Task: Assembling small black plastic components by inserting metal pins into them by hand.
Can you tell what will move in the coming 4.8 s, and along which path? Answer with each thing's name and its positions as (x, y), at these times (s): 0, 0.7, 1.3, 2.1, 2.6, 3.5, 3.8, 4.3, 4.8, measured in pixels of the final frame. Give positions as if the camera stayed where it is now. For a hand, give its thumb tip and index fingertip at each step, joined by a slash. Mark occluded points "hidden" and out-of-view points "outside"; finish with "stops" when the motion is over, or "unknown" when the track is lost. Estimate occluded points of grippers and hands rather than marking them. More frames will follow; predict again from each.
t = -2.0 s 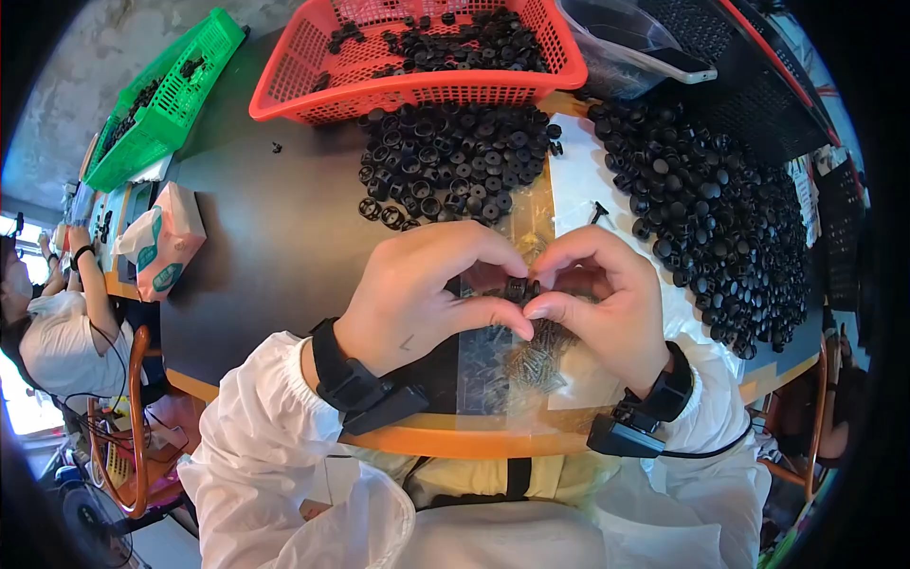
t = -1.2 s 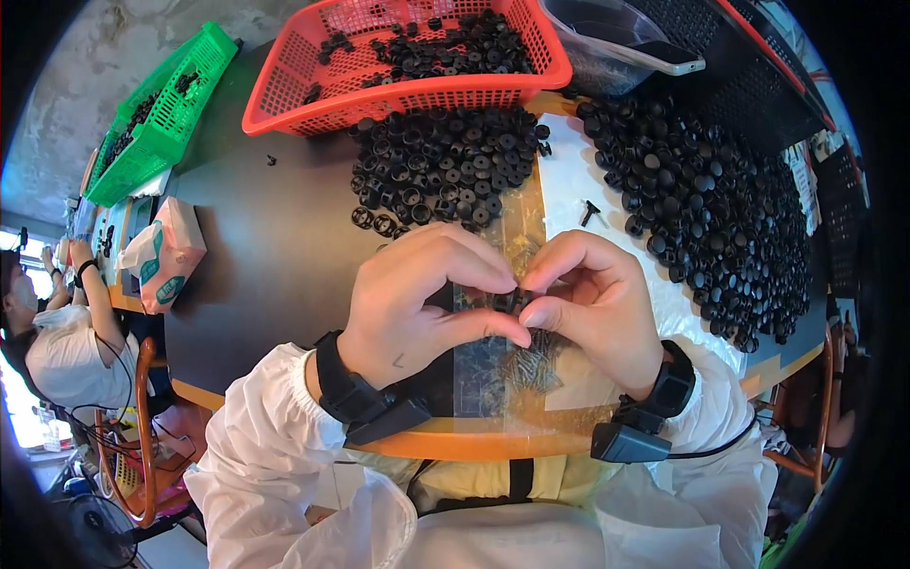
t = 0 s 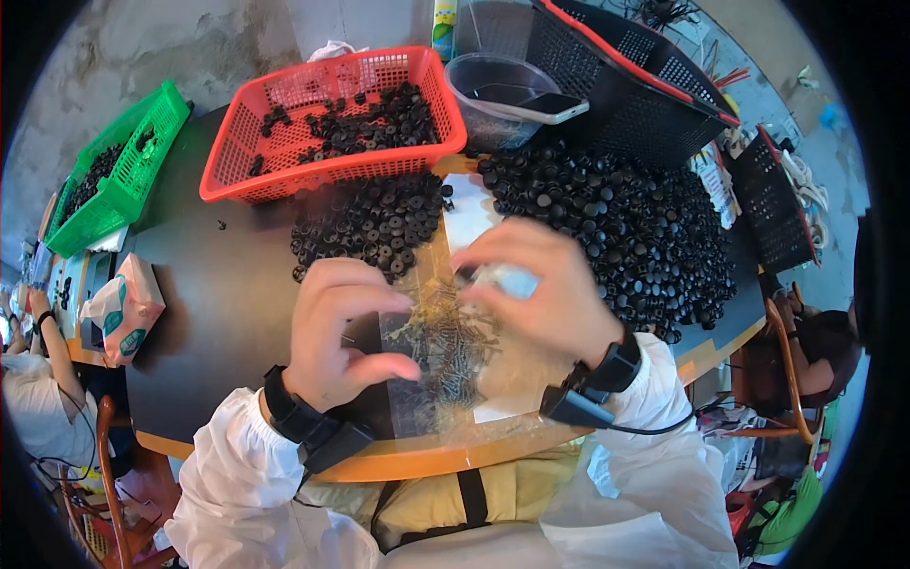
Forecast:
small black plastic hub: hidden hidden (444, 266) (456, 301) (458, 313) (462, 312) (459, 313) (462, 306) (452, 302)
metal pin: hidden hidden hidden hidden (436, 320) (442, 314) (434, 314) (435, 312) (428, 296)
left hand: (425, 376)/(395, 300) (389, 310)/(394, 294) (409, 329)/(409, 319) (409, 336)/(408, 322) (418, 330)/(417, 316) (417, 323)/(424, 303) (415, 322)/(414, 307) (422, 329)/(418, 309) (412, 310)/(413, 290)
right hand: (472, 299)/(463, 263) (444, 268)/(422, 249) (450, 279)/(444, 255) (458, 320)/(451, 290) (451, 329)/(446, 309) (454, 322)/(451, 307) (450, 325)/(449, 312) (451, 321)/(448, 305) (453, 319)/(444, 289)

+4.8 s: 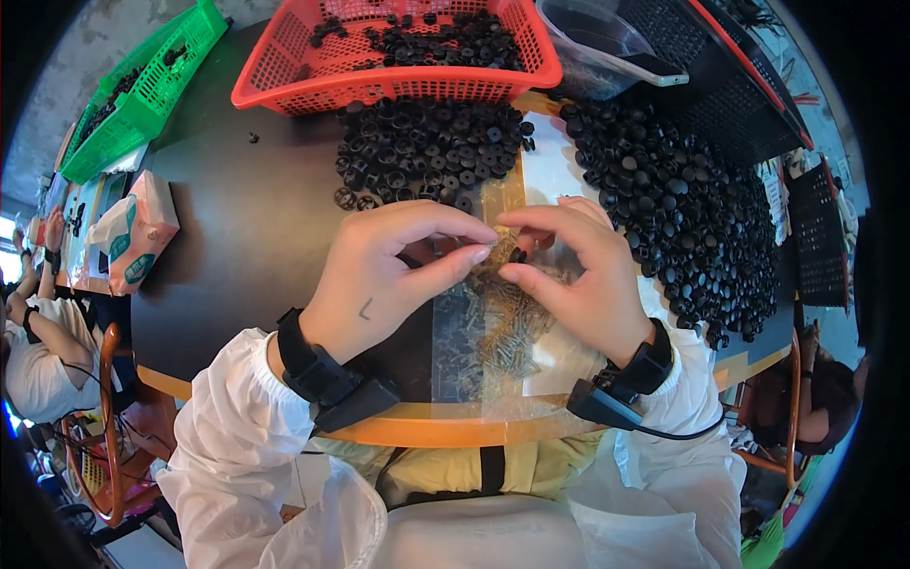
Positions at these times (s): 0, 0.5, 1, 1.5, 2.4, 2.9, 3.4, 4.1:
small black plastic hub: (518, 256) (520, 258) (510, 255) (509, 252) (534, 219) (503, 250) (496, 262) (500, 268)
left hand: (473, 258)/(476, 235) (475, 264)/(475, 238) (476, 269)/(479, 248) (468, 262)/(477, 247) (412, 238)/(391, 200) (470, 275)/(468, 231) (471, 285)/(466, 240) (480, 291)/(476, 247)
right hand: (514, 275)/(512, 239) (519, 273)/(519, 239) (523, 262)/(496, 234) (521, 267)/(499, 236) (542, 233)/(537, 201) (513, 268)/(508, 233) (503, 279)/(495, 244) (504, 282)/(500, 252)

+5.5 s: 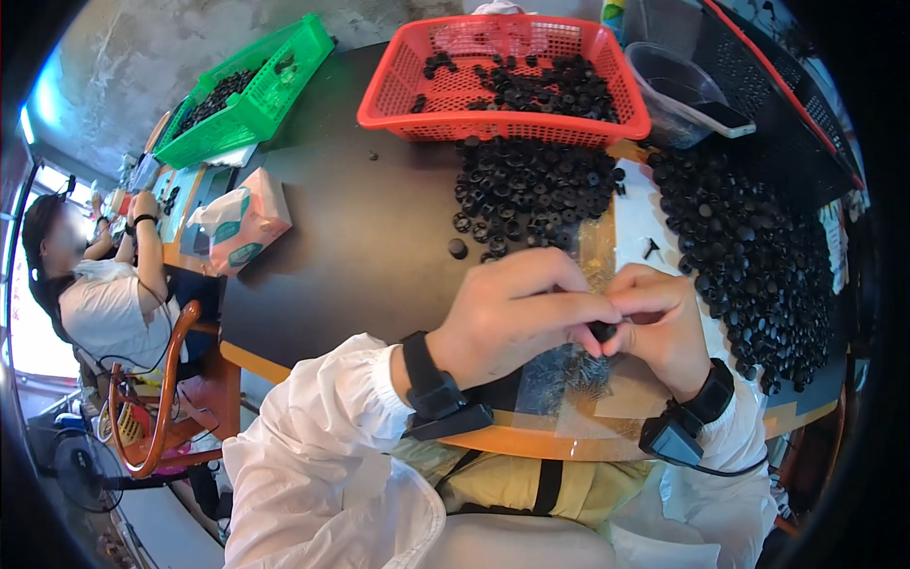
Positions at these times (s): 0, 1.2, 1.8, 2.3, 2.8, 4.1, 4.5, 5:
small black plastic hub: hidden hidden (549, 254) (571, 288) (552, 288) (580, 325) (615, 270) (590, 279)
metal pin: hidden hidden (596, 258) (583, 283) hidden (581, 326) (617, 274) (587, 279)
left hand: (584, 335)/(610, 315) (525, 247)/(538, 225) (539, 269)/(551, 243) (567, 299)/(572, 275) (551, 298)/(555, 278) (571, 334)/(583, 244) (505, 226)/(520, 200) (519, 240)/(525, 218)
right hand: (596, 343)/(590, 310) (612, 267)/(613, 243) (608, 267)/(610, 255) (592, 290)/(591, 274) (591, 304)/(594, 289) (581, 357)/(581, 307) (608, 296)/(609, 255) (589, 298)/(589, 265)

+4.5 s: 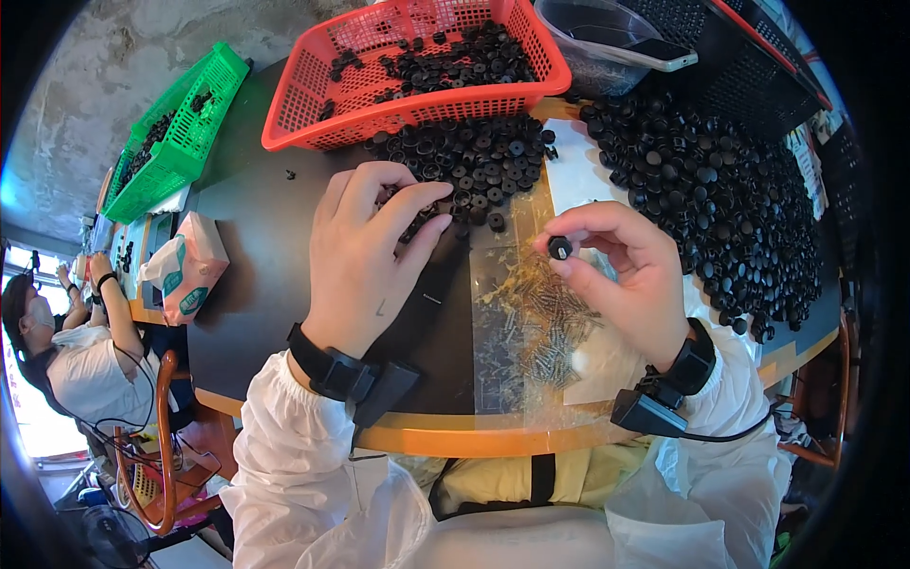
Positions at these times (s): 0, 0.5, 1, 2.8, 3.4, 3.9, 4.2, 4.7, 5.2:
small black plastic hub: (559, 248) (534, 262) (523, 265) hidden (523, 283) (521, 281) (522, 298) (535, 326) hidden
metal pin: (562, 252) (531, 262) (519, 265) hidden hidden hidden hidden hidden hidden
round black plastic cap: hidden (460, 221) (498, 267) (498, 270) (506, 282) (506, 280) (512, 298) (522, 323) hidden
left hand: (432, 221)/(441, 191) (451, 233)/(451, 208) (506, 296)/(497, 247) (506, 292)/(493, 248) (515, 311)/(498, 259) (514, 309)/(495, 260) (515, 322)/(510, 269) (529, 353)/(529, 305) (530, 358)/(544, 325)
right hand: (556, 277)/(548, 233) (537, 282)/(530, 246) (531, 286)/(523, 252) unknown

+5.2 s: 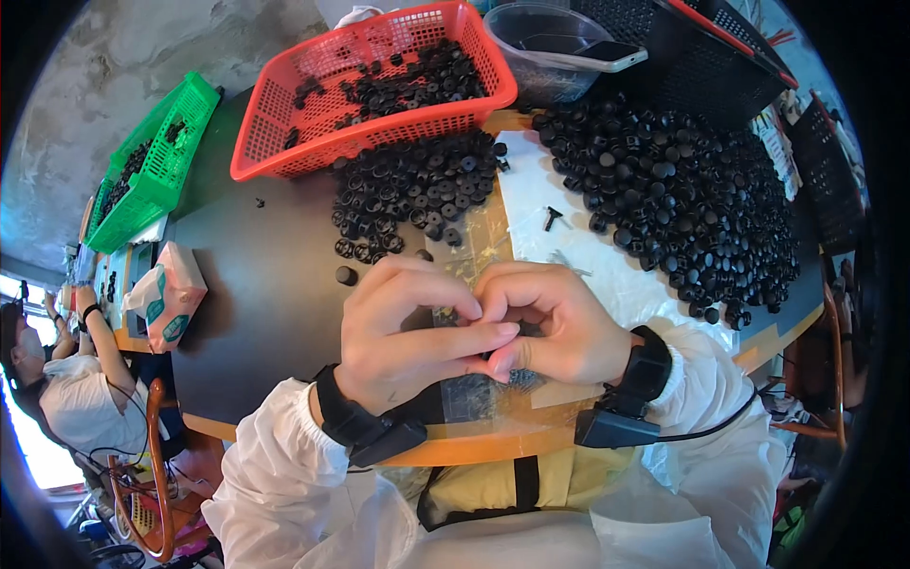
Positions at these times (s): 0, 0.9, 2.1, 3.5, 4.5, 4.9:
small black plastic hub: hidden hidden (485, 265) (502, 242) (494, 251) (486, 274)
left hand: (494, 364)/(502, 330) (452, 289)/(459, 272) (460, 285)/(451, 267) (443, 278)/(412, 215) (397, 268)/(384, 248) (457, 299)/(455, 258)
right hand: (484, 364)/(495, 342) (531, 196)/(513, 161) (496, 277)/(481, 249) (503, 276)/(494, 245) (500, 272)/(496, 239) (490, 294)/(486, 260)

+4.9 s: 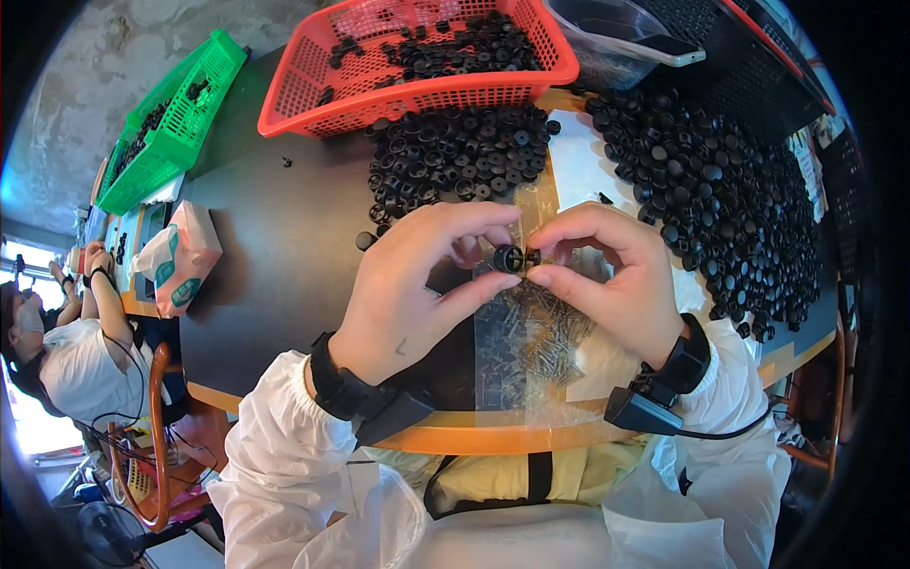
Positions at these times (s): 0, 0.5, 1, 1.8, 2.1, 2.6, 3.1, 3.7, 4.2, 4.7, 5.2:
small black plastic hub: (533, 257) (528, 258) (529, 259) (533, 262) (530, 259) (523, 272) (528, 293) (520, 320) hidden hidden hidden
round black plastic cap: (508, 257) (507, 261) (512, 264) (514, 263) (513, 259) (506, 276) (519, 295) (513, 323) hidden hidden hidden
left hand: (498, 281)/(503, 237) (502, 283)/(497, 240) (504, 284)/(509, 245) (511, 288)/(510, 242) (509, 282)/(511, 237) (508, 289)/(504, 255) (507, 309)/(532, 270) (507, 323)/(530, 300) (472, 244)/(490, 209) (486, 274)/(498, 257) (487, 278)/(491, 265)
right hand: (535, 278)/(535, 242) (534, 279)/(532, 240) (535, 279)/(535, 244) (539, 277)/(528, 234) (540, 280)/(535, 237) (536, 288)/(529, 255) (534, 310)/(505, 264) (533, 317)/(504, 297) (686, 137)/(687, 99) (562, 195)/(540, 163) (548, 207)/(544, 182)

